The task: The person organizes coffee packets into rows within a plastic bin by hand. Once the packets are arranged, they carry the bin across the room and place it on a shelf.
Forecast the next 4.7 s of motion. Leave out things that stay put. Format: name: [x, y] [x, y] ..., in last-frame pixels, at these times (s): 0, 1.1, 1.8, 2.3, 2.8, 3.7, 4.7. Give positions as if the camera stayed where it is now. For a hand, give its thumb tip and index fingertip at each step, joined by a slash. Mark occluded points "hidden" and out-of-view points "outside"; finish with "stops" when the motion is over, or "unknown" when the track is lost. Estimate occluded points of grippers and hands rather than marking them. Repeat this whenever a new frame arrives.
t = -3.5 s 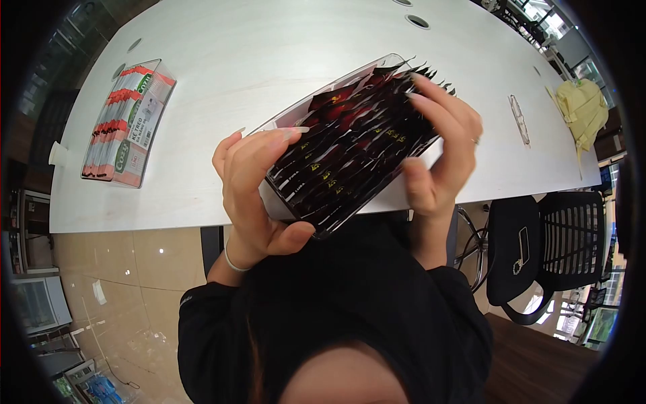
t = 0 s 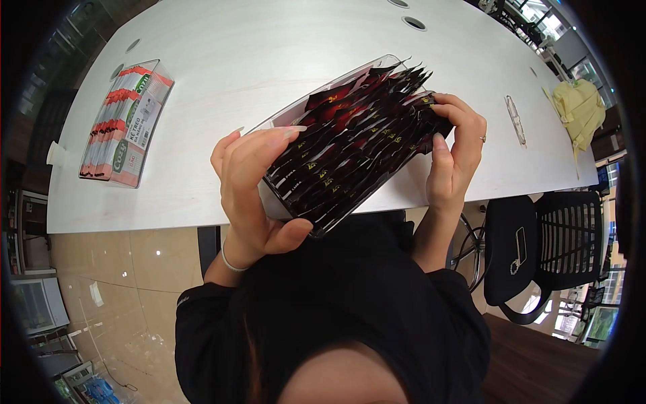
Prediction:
right hand: [434, 140]/[435, 109] [429, 134]/[430, 85] [431, 135]/[425, 97] [432, 138]/[426, 102] [432, 136]/[424, 100] [431, 135]/[415, 93] [425, 135]/[428, 84]

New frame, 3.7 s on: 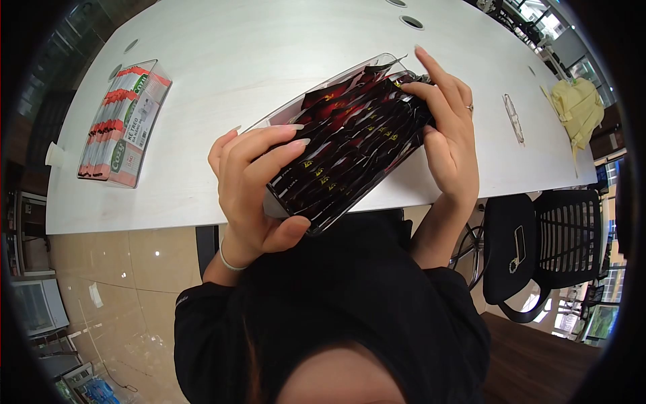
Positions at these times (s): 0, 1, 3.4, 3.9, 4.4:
right hand: [427, 133]/[411, 91] [421, 132]/[424, 81] unknown

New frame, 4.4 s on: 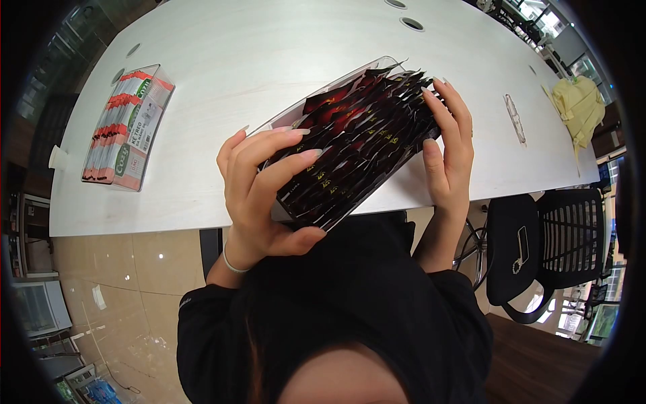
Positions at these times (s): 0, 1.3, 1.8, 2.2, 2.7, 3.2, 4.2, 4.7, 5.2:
left hand: [331, 233]/[307, 151] [344, 226]/[326, 159] [342, 225]/[327, 160] unknown
right hand: [419, 140]/[423, 95] [405, 150]/[426, 92] unknown

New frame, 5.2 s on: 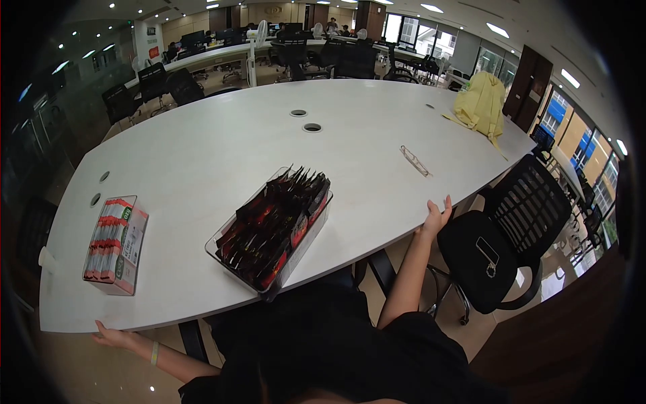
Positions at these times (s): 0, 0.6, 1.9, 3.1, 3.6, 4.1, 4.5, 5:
clear plastic bin of black and red coffee packets: [272, 230] [272, 230] [272, 230] [278, 233] [192, 250] [76, 348] hidden hidden
left hand: [83, 306]/[80, 306] [94, 300]/[98, 297] [103, 304]/[103, 306] [135, 285]/[82, 282] [148, 299]/[151, 290] unknown
right hand: [431, 202]/[447, 195] [430, 202]/[446, 194] [388, 214]/[385, 211] [301, 217]/[290, 188] [234, 255]/[234, 219] [97, 367]/[99, 329] unknown

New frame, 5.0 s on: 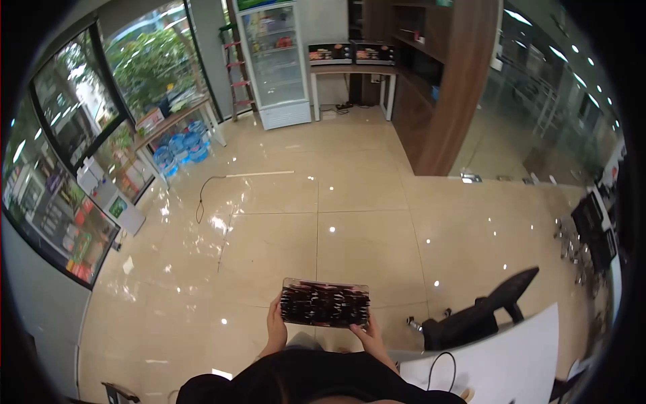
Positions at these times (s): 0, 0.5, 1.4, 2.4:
clear plastic bin of black and red coffee packets: [325, 304] [309, 170] [332, 94] [396, 53]
left hand: [278, 307]/[283, 295] [270, 159]/[275, 155] [307, 88]/[313, 87] [386, 46]/[385, 43]
right hand: [351, 328]/[364, 305] [323, 171]/[335, 157] [341, 83]/[347, 81] [393, 48]/[402, 47]

